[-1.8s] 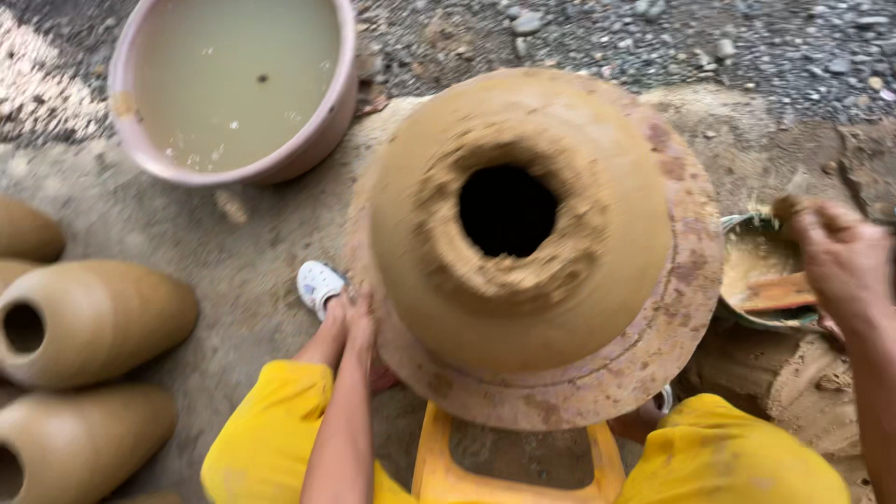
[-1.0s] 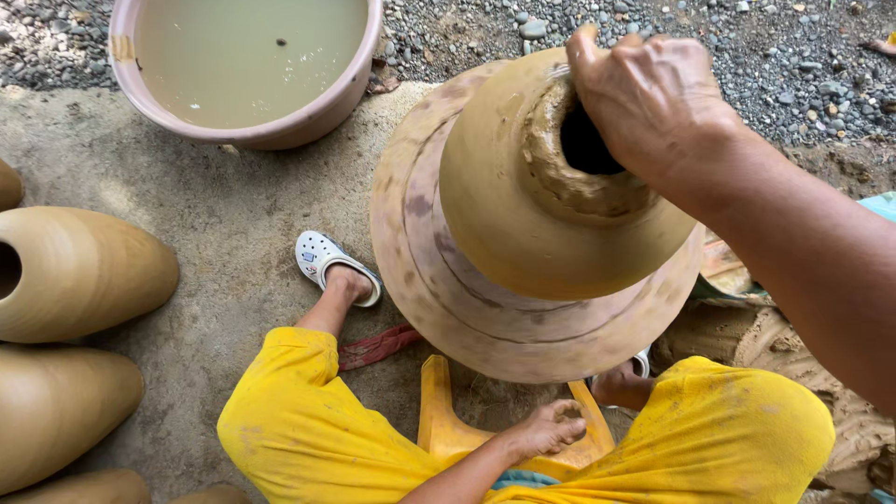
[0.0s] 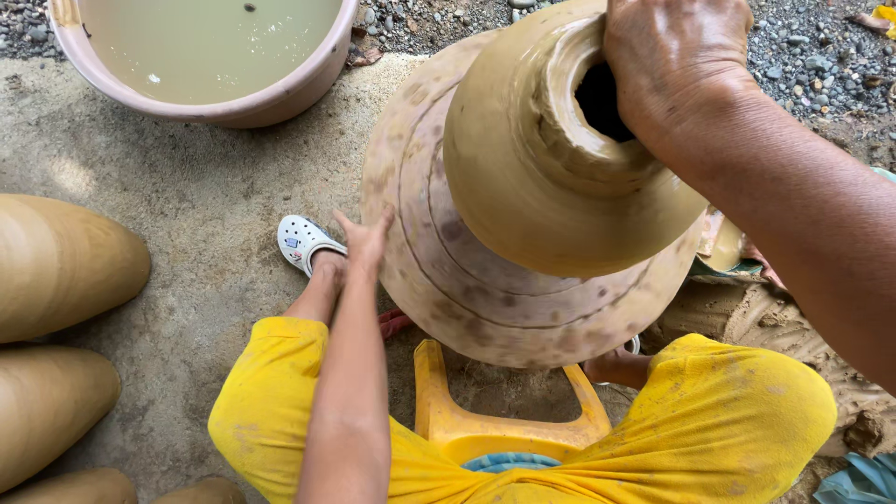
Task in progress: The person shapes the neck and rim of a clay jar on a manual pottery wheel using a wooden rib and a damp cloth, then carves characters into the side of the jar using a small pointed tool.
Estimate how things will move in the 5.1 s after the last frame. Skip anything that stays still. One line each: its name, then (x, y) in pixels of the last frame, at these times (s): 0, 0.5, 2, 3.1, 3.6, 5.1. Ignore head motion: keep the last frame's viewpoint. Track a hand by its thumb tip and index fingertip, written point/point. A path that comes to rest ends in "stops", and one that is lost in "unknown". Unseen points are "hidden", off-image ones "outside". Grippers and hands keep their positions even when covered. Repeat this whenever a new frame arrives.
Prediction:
wet clay jar: (571, 147) (566, 145) (575, 146) (576, 151) (576, 153) (586, 134)
left hand: (392, 207)/(337, 205) (592, 396)/(589, 388) (587, 404)/(577, 389) (562, 375)/(556, 380) (578, 399)/(566, 380) (572, 404)/(563, 379)
right hand: (649, 73)/(658, 22) (647, 70)/(645, 41) (655, 80)/(652, 45) (642, 67)/(632, 40) (641, 73)/(643, 47) outside/(895, 145)

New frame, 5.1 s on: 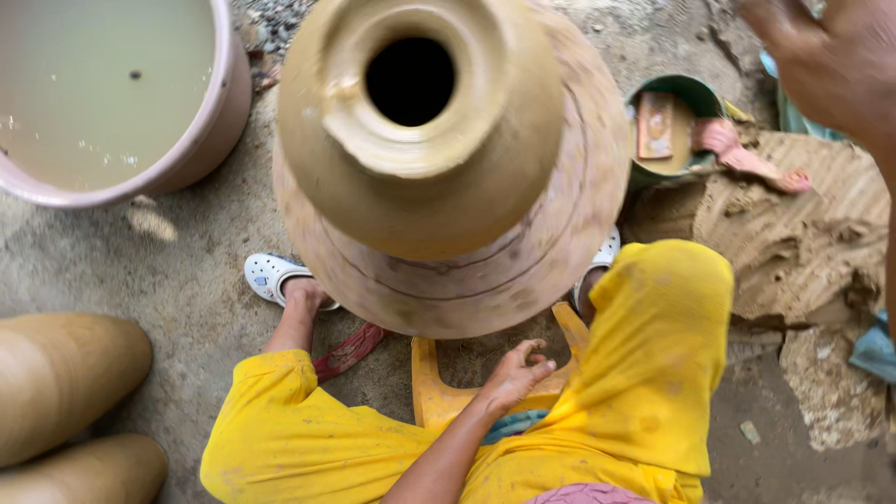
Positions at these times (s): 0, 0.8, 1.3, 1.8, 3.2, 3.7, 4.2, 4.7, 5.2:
damp reddish-brown cloth: hidden hidden hidden hidden (629, 140) (642, 137) (657, 133) (676, 128) (804, 84)
flat wooden rib: (654, 126) (636, 134) (648, 135) stops
left hand: (554, 365)/(544, 341) (527, 383)/(514, 362) (520, 380)/(501, 369) (525, 371)/(505, 354) unknown
right hand: (760, 13)/outside (611, 169)/(607, 160) (625, 169)/(642, 137) (753, 196)/(779, 162) (641, 133)/(633, 122) (607, 158)/(613, 169) (621, 148)/(621, 149) (695, 90)/(713, 82) (736, 156)/(756, 134)

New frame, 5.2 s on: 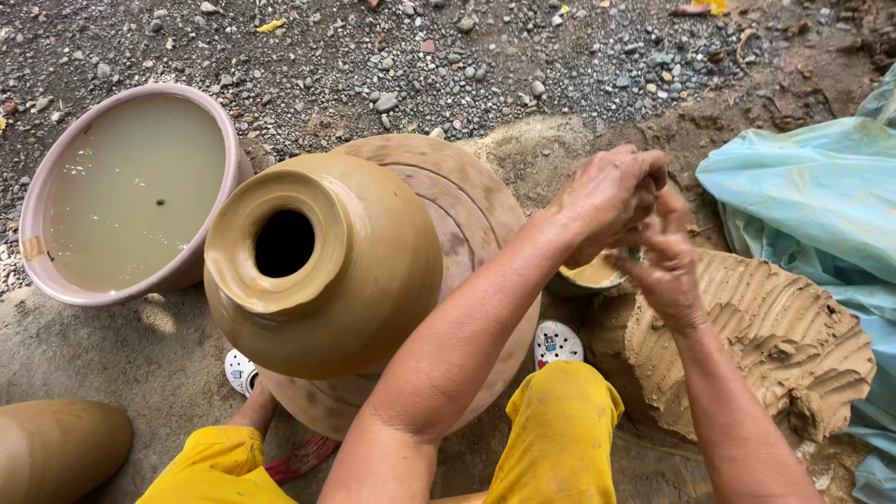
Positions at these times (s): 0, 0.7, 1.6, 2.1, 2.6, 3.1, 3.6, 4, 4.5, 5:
round pottery wheel: (455, 245) (455, 245) (455, 245) (428, 340) (409, 347) (410, 352) (393, 358) (388, 359) (374, 369) (374, 369)
wet clay jar: (325, 266) (325, 266) (325, 266) (325, 266) (325, 266) (336, 244) (329, 244) (329, 243) (338, 243) (345, 246)
damp reddish-brown cloth: (647, 203) (611, 216) (648, 144) (339, 105) (320, 166) (298, 157) (298, 178) (297, 179) (307, 179) (305, 176)
left hand: (646, 195)/(647, 186) (648, 160)/(654, 154) (194, 151)/(130, 118) (335, 397)/(305, 413) (287, 368)/(241, 387) (301, 340)/(265, 356) (293, 355)/(273, 371) (418, 397)/(428, 397) (506, 450)/(505, 427) (250, 308)/(228, 304)
right hand: (603, 263)/(612, 244) (585, 267)/(573, 256) (427, 154)/(426, 132) (345, 134)/(358, 110) (318, 138)/(343, 110) (318, 190)/(303, 124) (302, 188)/(298, 135) (313, 188)/(303, 136) (326, 191)/(331, 158) (323, 187)/(330, 171)

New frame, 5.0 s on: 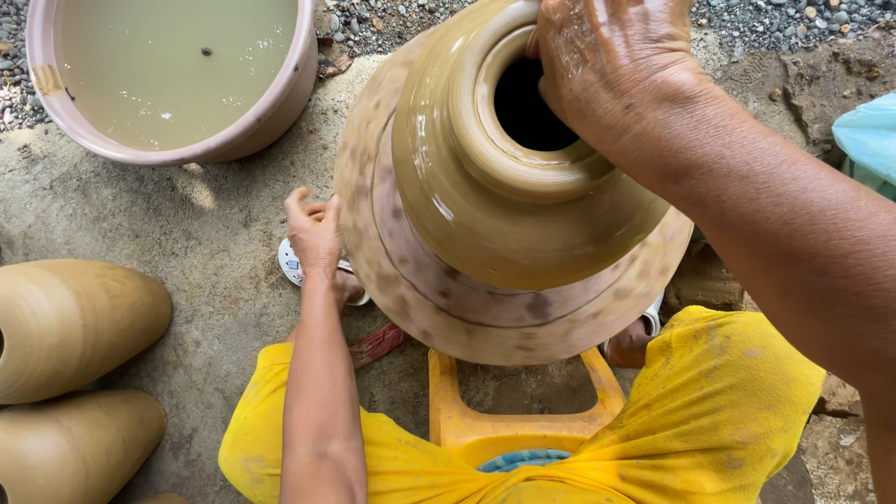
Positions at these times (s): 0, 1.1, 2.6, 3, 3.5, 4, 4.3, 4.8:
damp reddish-brown cloth: (535, 45) (533, 46) (536, 57) (533, 57) (529, 59) (538, 73) (535, 54) (531, 53)
left hand: (337, 202)/(306, 192) (407, 295)/(386, 311) (580, 401)/(575, 380) (339, 203)/(317, 193) (603, 403)/(600, 393) (363, 224)/(363, 209) (474, 331)/(466, 337) (567, 389)/(560, 373)
right hand: (555, 66)/(578, 45) (546, 69)/(557, 33) (564, 69)/(571, 50) (561, 68)/(543, 47) (559, 71)/(571, 44) (563, 83)/(588, 51) (550, 86)/(574, 40) (561, 70)/(585, 24)

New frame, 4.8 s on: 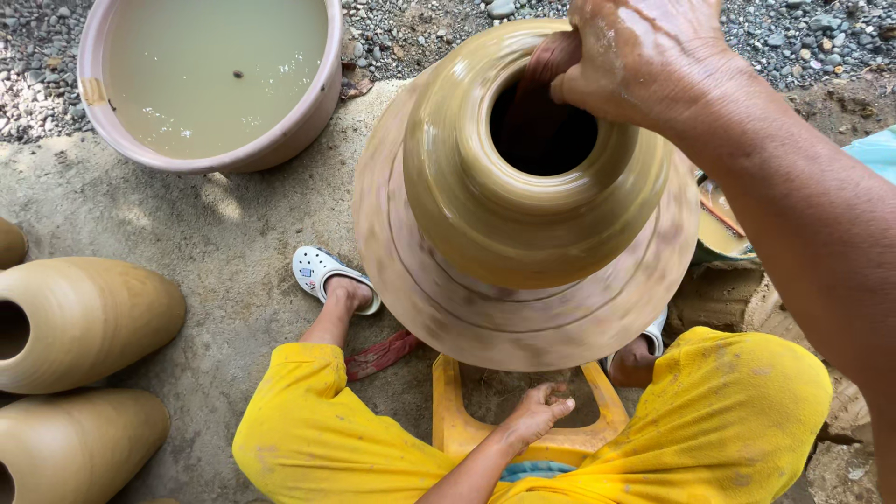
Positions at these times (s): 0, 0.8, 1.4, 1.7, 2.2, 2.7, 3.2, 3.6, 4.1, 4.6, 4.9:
damp reddish-brown cloth: (543, 73) (547, 86) (550, 92) (560, 88) (551, 90) (517, 96) (534, 67) (531, 65) (536, 88) (548, 86) (552, 92)
left hand: (572, 402)/(565, 387) (573, 407)/(564, 389) (577, 427)/(572, 402) (416, 266)/(430, 258) (596, 402)/(594, 393) (592, 403)/(586, 387) (587, 402)/(578, 387) (588, 401)/(578, 385) (583, 417)/(577, 400) (376, 254)/(391, 253) (603, 406)/(596, 390)
right hand: (571, 88)/(593, 48) (570, 89)/(603, 42) (572, 97)/(610, 55) (581, 92)/(619, 47) (569, 96)/(605, 22) (559, 64)/outside (541, 80)/(566, 24) (549, 80)/(568, 18) (537, 45)/(580, 25) (583, 28)/(619, 45) (585, 35)/(621, 45)

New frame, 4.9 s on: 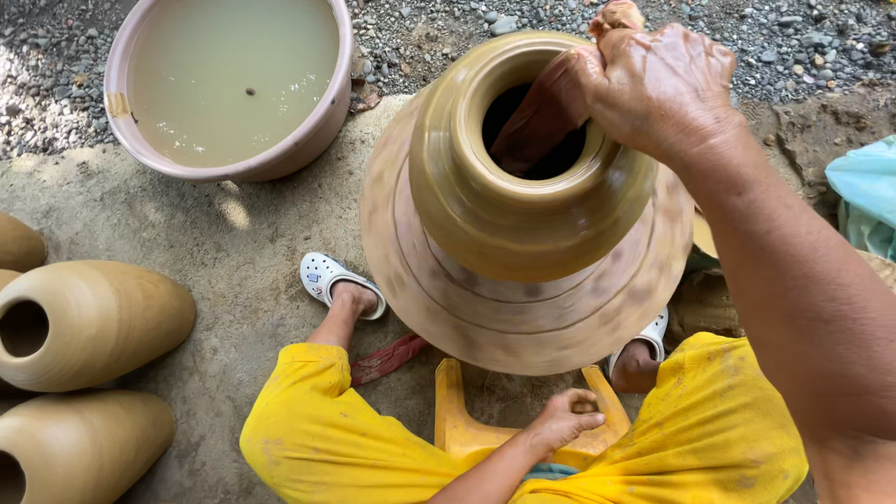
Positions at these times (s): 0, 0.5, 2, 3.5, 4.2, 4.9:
left hand: (603, 416)/(597, 400) (434, 266)/(429, 260) (426, 333)/(428, 334) (578, 412)/(572, 399) (577, 411)/(570, 397) (576, 423)/(569, 403)
right hand: (577, 53)/(612, 63) (597, 55)/(627, 66) (601, 56)/(626, 95) (562, 107)/(606, 63) (575, 97)/(595, 70) (576, 102)/(601, 76)

